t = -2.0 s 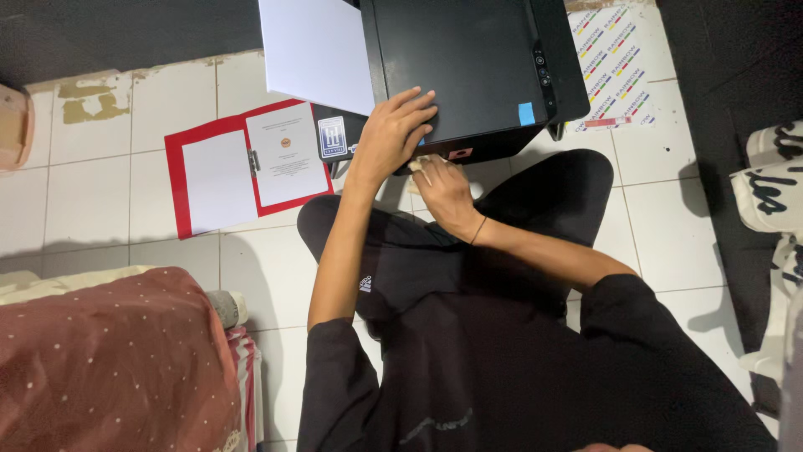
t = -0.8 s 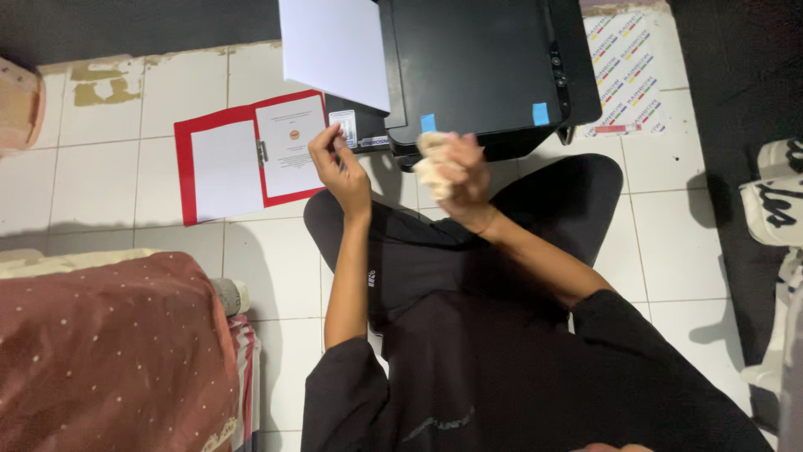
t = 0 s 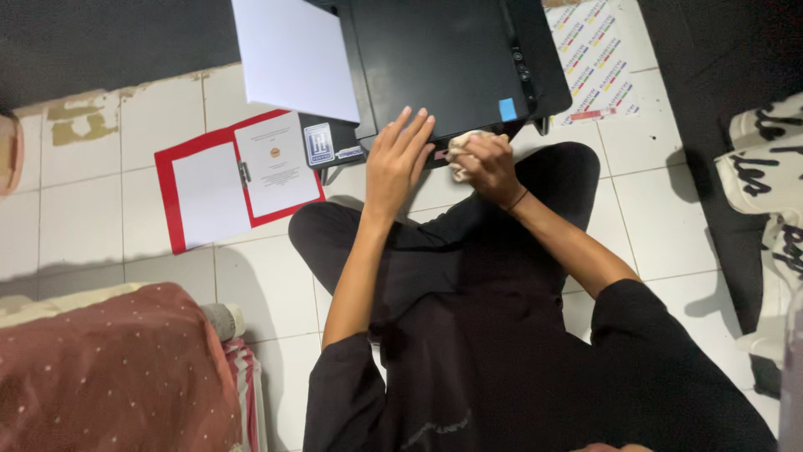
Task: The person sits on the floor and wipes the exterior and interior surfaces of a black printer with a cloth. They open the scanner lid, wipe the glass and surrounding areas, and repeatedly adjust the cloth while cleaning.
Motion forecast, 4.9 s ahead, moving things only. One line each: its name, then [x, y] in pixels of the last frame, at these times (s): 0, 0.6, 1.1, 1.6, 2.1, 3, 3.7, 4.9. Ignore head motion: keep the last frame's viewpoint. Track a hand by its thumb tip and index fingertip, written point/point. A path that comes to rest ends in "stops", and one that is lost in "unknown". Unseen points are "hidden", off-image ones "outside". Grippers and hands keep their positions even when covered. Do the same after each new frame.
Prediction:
beige cleaning cloth: [465, 153] [544, 110] [515, 147] [448, 183] [366, 193] [614, 84] [576, 121] [546, 89]
black printer loaded with paper: [437, 69] [437, 69] [437, 69] [437, 69] [437, 69] [437, 69] [437, 69] [423, 43]
left hand: [431, 144]/[430, 117] [472, 129]/[471, 103] [464, 132]/[471, 105] [451, 140]/[472, 105] [450, 142]/[471, 105] [470, 116]/[467, 85] [465, 114]/[461, 85] [446, 143]/[440, 96]
right hand: [451, 164]/[459, 158] [537, 118]/[549, 101] [516, 141]/[518, 138] [433, 153]/[425, 151] [387, 175]/[373, 181] [612, 82]/[632, 66] [567, 120]/[582, 113] outside

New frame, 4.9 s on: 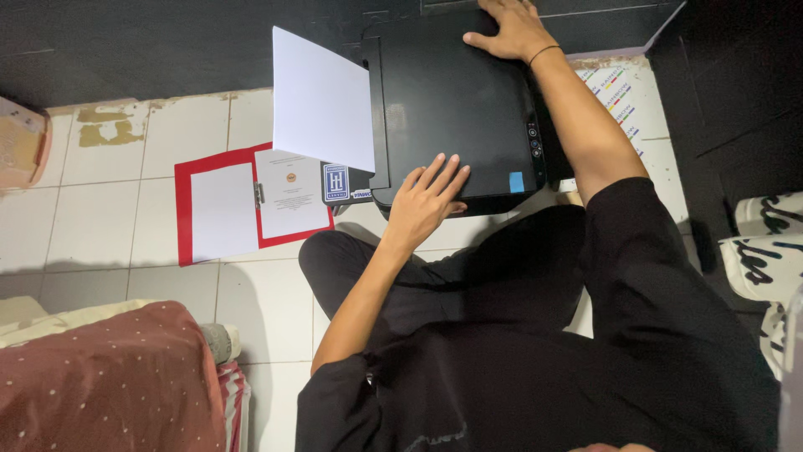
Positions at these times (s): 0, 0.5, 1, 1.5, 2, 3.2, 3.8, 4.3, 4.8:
black printer loaded with paper: [454, 110] [446, 113] [442, 113] [446, 126] [445, 131] [461, 126] [460, 116] [461, 115] [461, 109]
left hand: [465, 209]/[465, 167] [411, 188]/[353, 197] [399, 184]/[356, 191] [388, 192]/[351, 189] [378, 189]/[342, 180] [351, 109]/[343, 93] [352, 86]/[346, 71] [365, 139]/[350, 135] [375, 143]/[359, 136]
right hand: [469, 41]/[483, 3] [456, 42]/[473, 6] [452, 41]/outside [478, 53]/[501, 21] [491, 67]/[520, 33] [541, 92]/[582, 84] [546, 83]/[574, 92] [550, 80]/[543, 94] [553, 82]/[536, 90]

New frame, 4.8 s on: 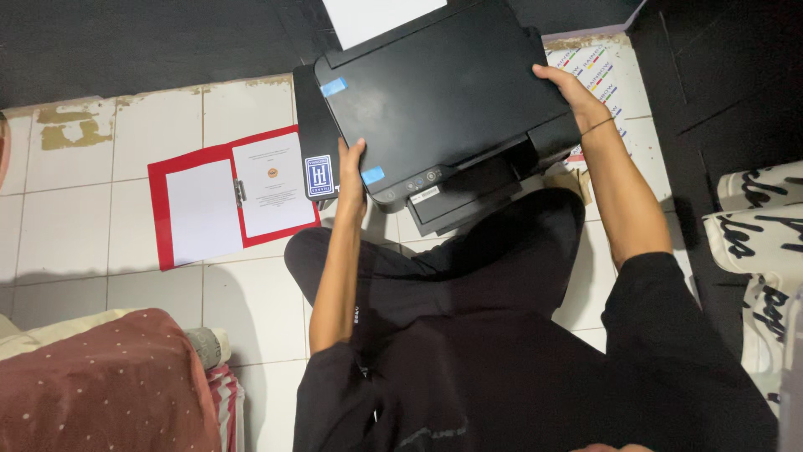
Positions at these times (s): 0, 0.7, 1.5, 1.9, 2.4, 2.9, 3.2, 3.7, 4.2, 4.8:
black printer loaded with paper: [445, 100] [444, 109] [444, 114] [447, 118] [444, 122] stops
left hand: [361, 140]/[344, 134] [351, 130]/[356, 122] [349, 137]/[341, 120] [348, 137]/[345, 122] [397, 246]/[362, 211] [397, 241]/[359, 211] [399, 225]/[361, 193] [396, 204]/[365, 186] [393, 197]/[369, 183] [361, 179]/[324, 170]
right hand: [535, 68]/[518, 77] [542, 101]/[526, 106] [547, 100]/[531, 96] [550, 100]/[531, 97] [548, 102]/[529, 99] [554, 101]/[543, 96] [565, 110]/[552, 96] [511, 170]/[534, 107] [485, 190]/[491, 144] [549, 83]/[548, 61]

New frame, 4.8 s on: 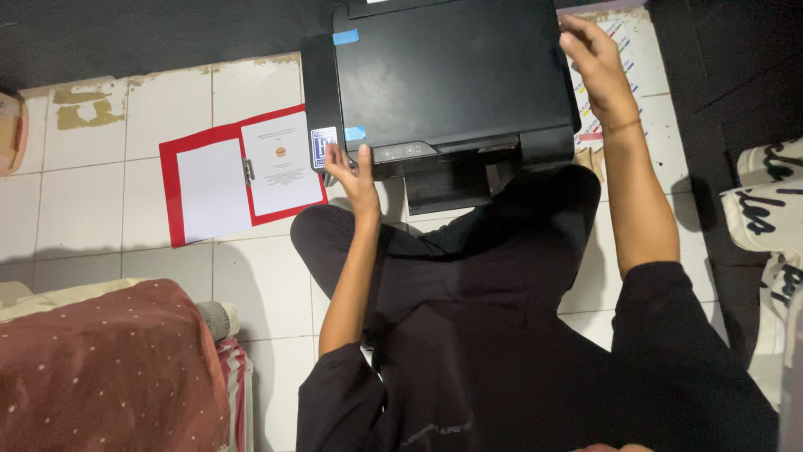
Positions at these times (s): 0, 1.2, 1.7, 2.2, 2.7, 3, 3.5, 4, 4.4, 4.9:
black printer loaded with paper: [452, 83] [460, 84] [469, 84] [455, 70] [457, 59] [457, 59] [445, 52] [449, 83] [443, 113] [439, 126]
left hand: [365, 148]/[328, 139] [358, 113]/[348, 94] [348, 64]/[350, 47] [345, 12]/[354, 9] outside outside/[361, 1] [354, 67]/[320, 46] [424, 182]/[371, 142] [394, 193]/[374, 165] [375, 206]/[360, 177]
right hand: [563, 44]/[562, 22] [552, 56]/[549, 37] [557, 85]/[588, 70] [532, 102]/[559, 106] [510, 111]/[544, 125] [508, 114]/[543, 122] [513, 121]/[553, 122] [565, 80]/[547, 69] [551, 117]/[536, 95] [539, 149]/[528, 123]

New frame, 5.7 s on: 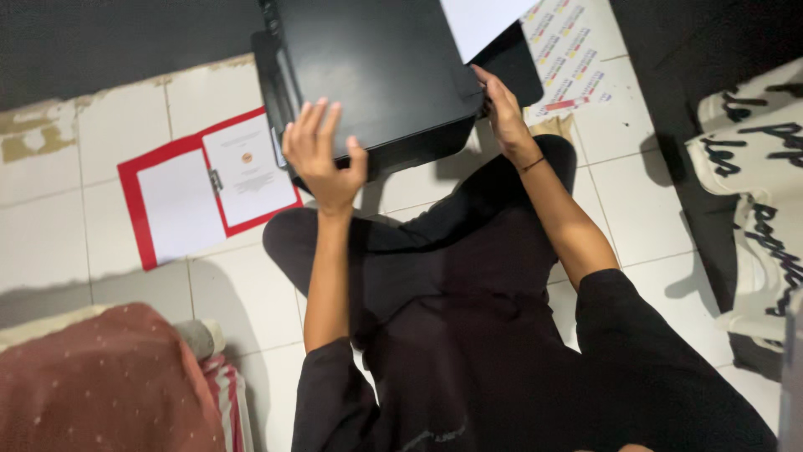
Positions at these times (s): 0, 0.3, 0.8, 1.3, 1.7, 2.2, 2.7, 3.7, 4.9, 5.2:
beige cleaning cloth: [552, 127] [549, 129] [543, 133] [561, 98] [592, 13] [567, 104] [502, 125] [363, 163] [347, 172] [364, 175]
black printer loaded with paper: [376, 75] [364, 97] stops
left hand: [351, 139]/[335, 106] [533, 102]/[544, 79] [582, 60]/[600, 28] [584, 49]/[598, 15] [603, 40]/outside [574, 114]/[577, 59] [360, 170]/[375, 142] [307, 165]/[313, 152] [277, 183]/[275, 168] [280, 187]/[273, 169]
right hand: [492, 79]/[471, 68] [563, 57]/[550, 49] [553, 123]/[553, 111] [574, 83]/[575, 65] [620, 25]/[625, 3] [580, 97]/[618, 36] [500, 145]/[526, 127] [331, 203]/[333, 186] [316, 221]/[310, 215] [342, 218]/[334, 212]

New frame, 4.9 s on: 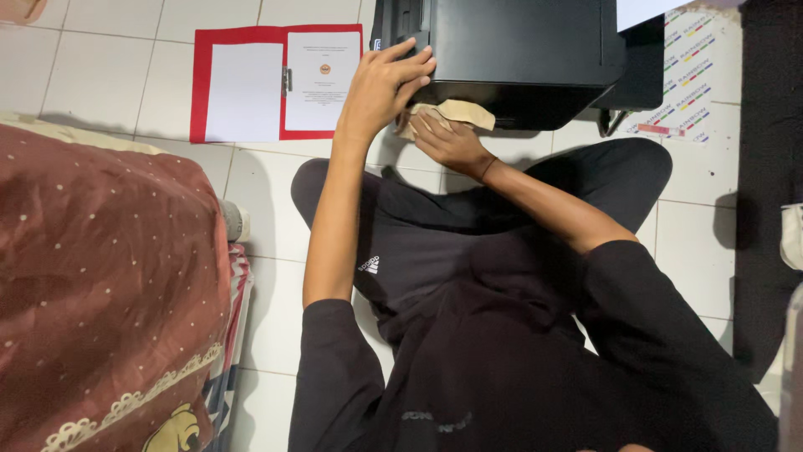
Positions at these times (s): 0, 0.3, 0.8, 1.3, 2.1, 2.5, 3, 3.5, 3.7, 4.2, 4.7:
beige cleaning cloth: [452, 117] [465, 128] [436, 131] [453, 151] [425, 138] [443, 140] [429, 139] [442, 137] [456, 147] [486, 125] [516, 132]
left hand: [427, 80]/[432, 65] [429, 85]/[431, 64] [437, 92]/[424, 72] [437, 90]/[424, 71] [414, 99]/[411, 59] [413, 99]/[411, 61] [413, 97]/[410, 57] [411, 99]/[409, 58] [412, 99]/[410, 56] [489, 70]/[507, 45] [505, 86]/[515, 63]
right hand: [425, 142]/[421, 133] [448, 152]/[443, 142] [411, 155]/[405, 143] [433, 172]/[425, 165] [411, 155]/[406, 147] [426, 158]/[421, 148] [420, 157]/[418, 153] [428, 154]/[422, 147] [450, 162]/[447, 157] [459, 138]/[452, 130] [514, 146]/[514, 132]

